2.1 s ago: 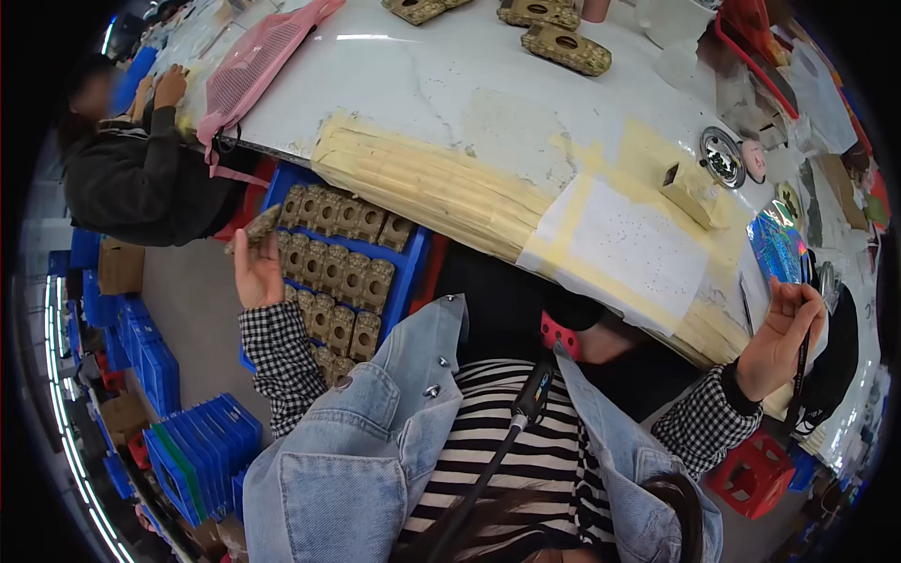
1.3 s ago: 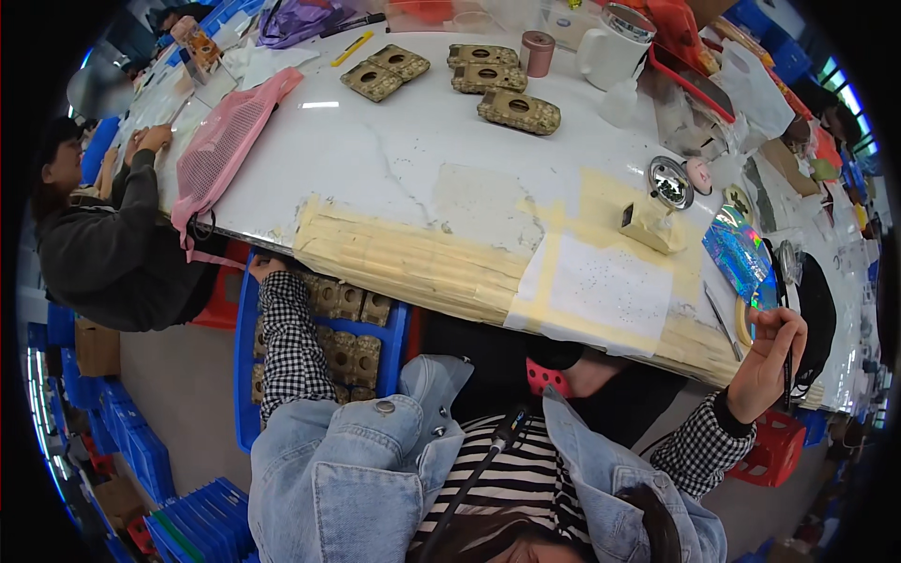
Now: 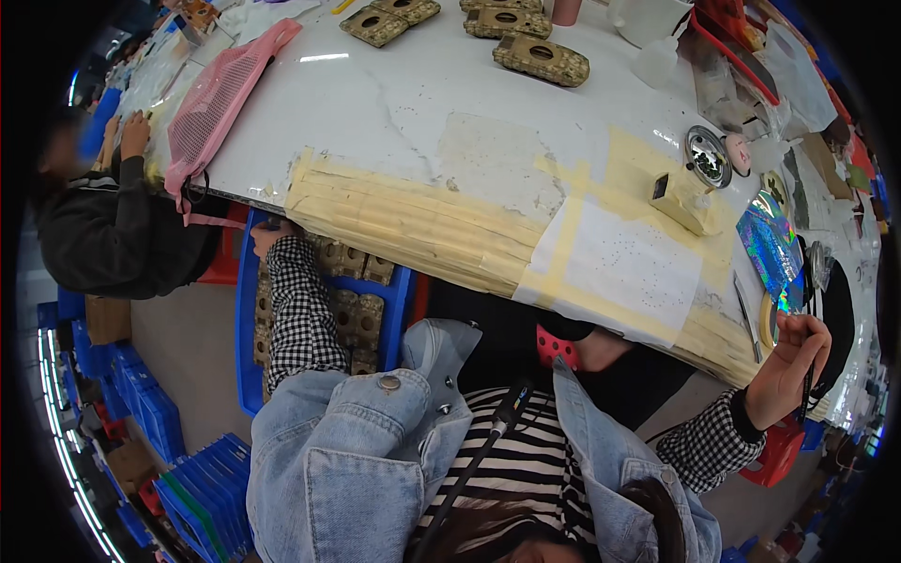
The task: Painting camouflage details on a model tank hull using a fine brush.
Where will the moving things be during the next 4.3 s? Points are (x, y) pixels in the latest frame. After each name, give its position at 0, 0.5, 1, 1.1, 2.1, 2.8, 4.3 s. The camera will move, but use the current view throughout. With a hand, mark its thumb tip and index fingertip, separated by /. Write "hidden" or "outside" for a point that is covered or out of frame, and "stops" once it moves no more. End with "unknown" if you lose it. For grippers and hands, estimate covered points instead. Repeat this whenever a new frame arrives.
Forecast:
camouflage model tank hull: (541, 59) (541, 59) (541, 59) (541, 59) (541, 59) (520, 68) (603, 246)
black tweezers: (809, 369) (808, 368) (807, 374) (804, 374) (801, 367) (796, 379) (732, 228)
right hand: (819, 341)/(805, 319) (819, 344)/(806, 321) (817, 349)/(804, 326) (813, 353)/(801, 330) (810, 352)/(797, 337) (808, 370)/(794, 354) (714, 196)/(726, 187)

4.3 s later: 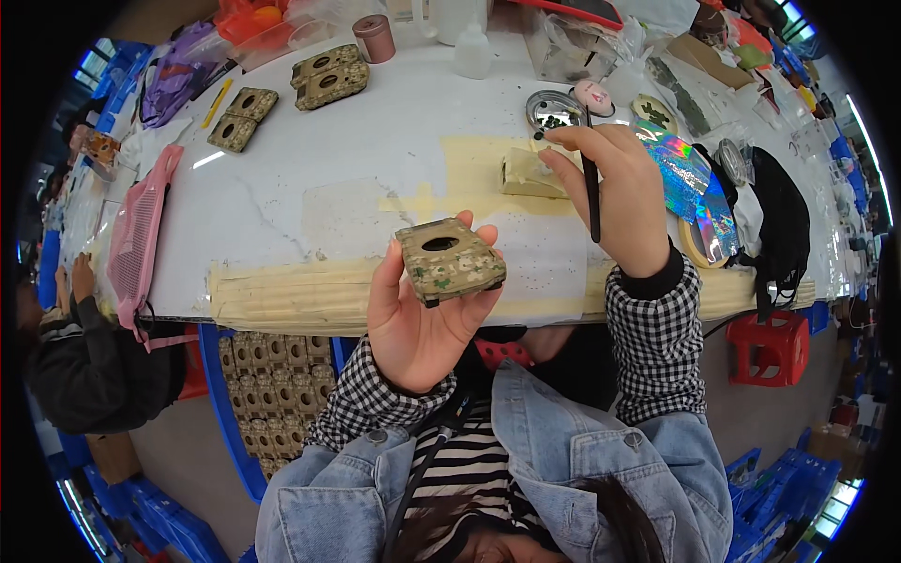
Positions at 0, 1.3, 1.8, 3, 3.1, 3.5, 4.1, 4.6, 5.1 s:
camouflage model tank hull: (448, 259) (477, 261) hidden (351, 253) (351, 252) (356, 244) (360, 251) stops
black tweezers: (590, 176) (604, 269) (602, 270) (652, 209) (664, 234) (600, 281) (574, 263) stops
small wooden applicator stick: hidden (539, 256) (538, 258) (547, 162) stops
left hand: (388, 242)/(464, 213) (419, 241)/(475, 211) unknown
right hand: (556, 156)/(566, 140) (536, 255)/(543, 239) (537, 258)/(545, 241) (610, 183)/(621, 155) (654, 218)/(635, 165) (562, 280)/(569, 240) (530, 265)/(528, 250) stops

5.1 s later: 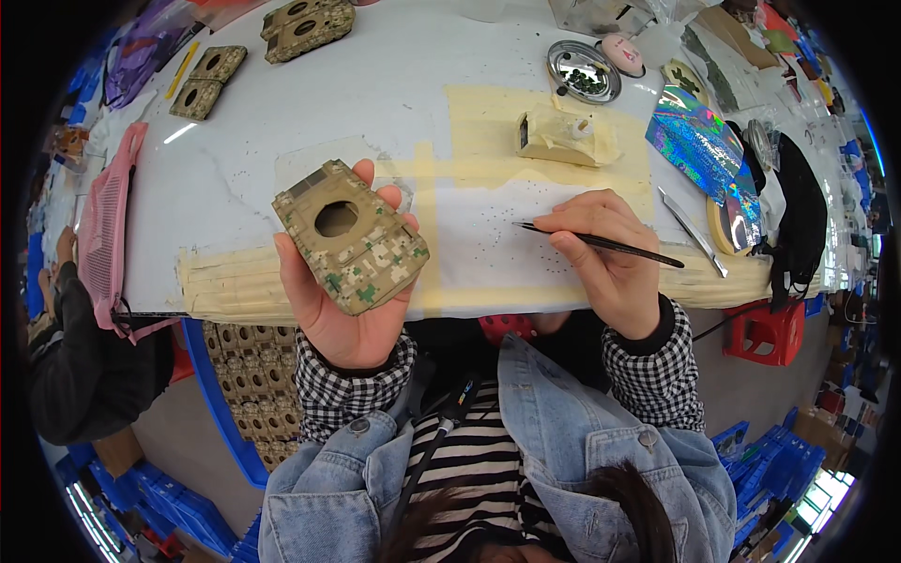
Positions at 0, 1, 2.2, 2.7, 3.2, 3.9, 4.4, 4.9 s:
camouflage model tank hull: (351, 234) (352, 236) (353, 236) hidden hidden (411, 262) (453, 292) (461, 318)
black tweezers: (600, 242) (603, 239) (602, 239) (606, 234) (603, 236) (609, 231) (640, 226) (648, 223)
right hand: (548, 242)/(548, 225) (553, 240)/(547, 222) (553, 240)/(548, 222) (556, 234)/(552, 217) (553, 238)/(547, 220) (560, 228)/(554, 216) (596, 227)/(581, 210) (601, 230)/(579, 210)

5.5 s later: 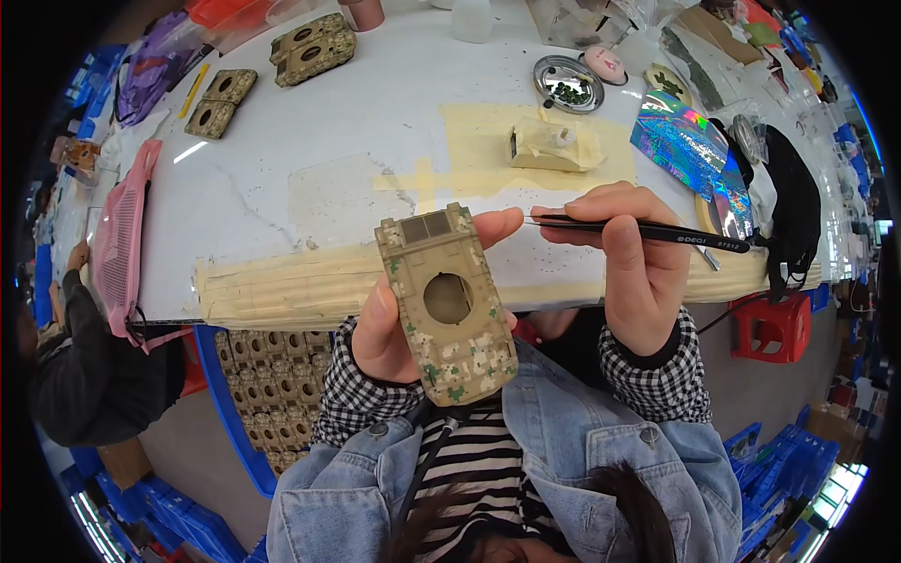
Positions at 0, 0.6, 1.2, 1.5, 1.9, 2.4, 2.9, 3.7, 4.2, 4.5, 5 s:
camouflage model tank hull: (446, 304) (456, 307) (457, 307) (458, 307) (458, 303) (460, 305) (462, 315) (459, 311) (461, 314) (462, 314) (466, 320)
black tweezers: (636, 229) (633, 229) (630, 228) (629, 223) (627, 217) (625, 217) (628, 219) (582, 321) (575, 321) (618, 274) (628, 217)
right hand: (612, 222)/(575, 209) (617, 217)/(572, 208) (616, 216)/(571, 207) (619, 209)/(569, 202) (619, 201)/(568, 198) (618, 200)/(566, 197) (619, 205)/(568, 202) (532, 291)/(540, 250) (532, 292)/(532, 251) (585, 274)/(570, 235) (624, 197)/(572, 203)

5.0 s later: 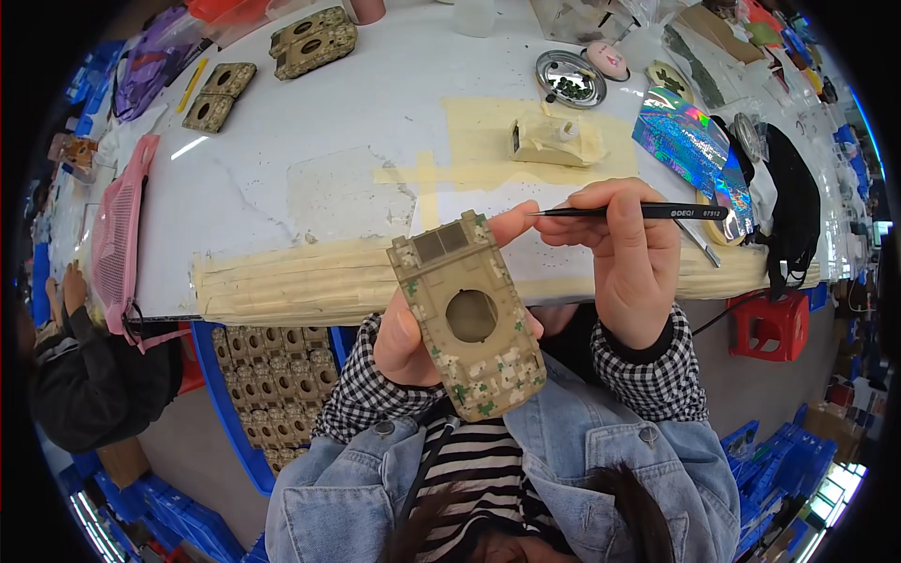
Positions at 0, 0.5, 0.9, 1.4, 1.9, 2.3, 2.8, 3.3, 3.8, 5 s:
camouflage model tank hull: (469, 315) (473, 316) (476, 315) (477, 314) (471, 298) (466, 287) (474, 248) stops
black tweezers: (632, 211) (632, 212) (633, 209) (631, 211) (631, 212) (648, 213) (628, 281) (629, 284) (622, 288) (617, 294)
left hand: (375, 313)/(491, 200) (393, 317)/(490, 201) (398, 320)/(491, 200) (410, 317)/(494, 198) unknown
right hand: (628, 191)/(575, 196) (633, 193)/(578, 200) (633, 189)/(578, 196) (631, 189)/(576, 196) (629, 190)/(575, 198) (647, 203)/(592, 199) (552, 295)/(536, 269) (546, 297)/(534, 269) (536, 300)/(526, 266) (535, 308)/(527, 268)

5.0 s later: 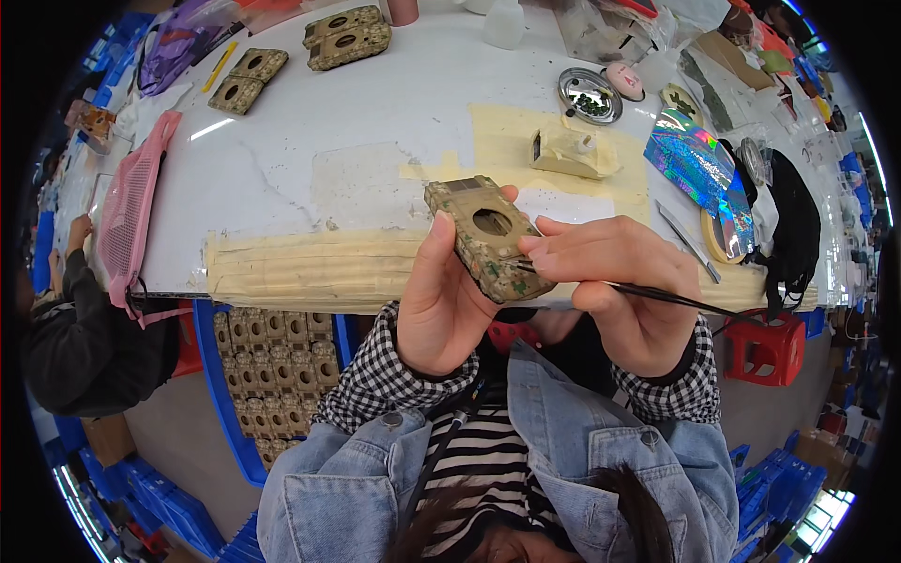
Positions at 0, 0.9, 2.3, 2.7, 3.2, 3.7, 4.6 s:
black tweezers: (629, 289) (627, 281) (610, 335) (612, 334) hidden hidden (665, 345)
right hand: (553, 298)/(548, 260) (552, 295)/(549, 257) (553, 347)/(542, 269) (554, 347)/(544, 269) unknown

